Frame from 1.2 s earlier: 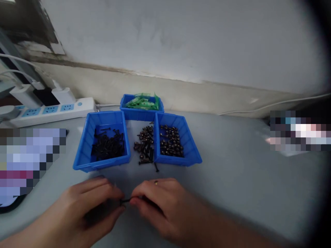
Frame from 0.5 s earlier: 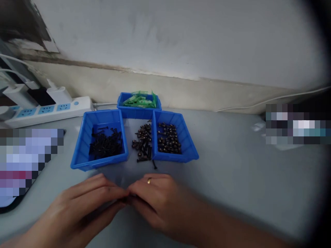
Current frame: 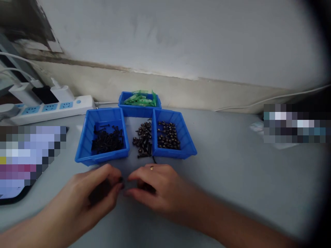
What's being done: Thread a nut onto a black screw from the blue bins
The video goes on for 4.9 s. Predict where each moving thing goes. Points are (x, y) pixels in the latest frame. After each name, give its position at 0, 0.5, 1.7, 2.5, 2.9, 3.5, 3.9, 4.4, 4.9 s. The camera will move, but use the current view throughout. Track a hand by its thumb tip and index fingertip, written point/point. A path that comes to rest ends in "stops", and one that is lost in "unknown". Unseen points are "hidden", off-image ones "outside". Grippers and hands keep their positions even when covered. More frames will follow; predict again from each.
black screw: (122, 183) (127, 183) (127, 182) (126, 188) (126, 186) (128, 186) (129, 191) stops
left hand: (118, 187)/(119, 189) (122, 187)/(123, 189) (120, 186)/(120, 192) (124, 192)/(127, 191) (118, 191)/(122, 193) (121, 192)/(124, 190) (121, 195)/(128, 189) (119, 189)/(121, 197) (124, 195)/(128, 190)
right hand: (125, 194)/(127, 185) (131, 188)/(130, 185) (132, 187)/(130, 183) (128, 191)/(125, 194) (123, 199)/(129, 191) (136, 192)/(131, 194) (134, 191)/(133, 195) (135, 192)/(131, 196) (131, 197)/(131, 199)

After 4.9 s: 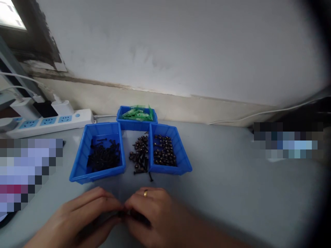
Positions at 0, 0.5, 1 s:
black screw: (124, 214) (117, 206) (125, 208)
left hand: (119, 217)/(124, 212) (107, 216)/(116, 214) (120, 214)/(126, 207)
right hand: (126, 219)/(126, 221) (125, 223)/(126, 211) (133, 212)/(129, 213)

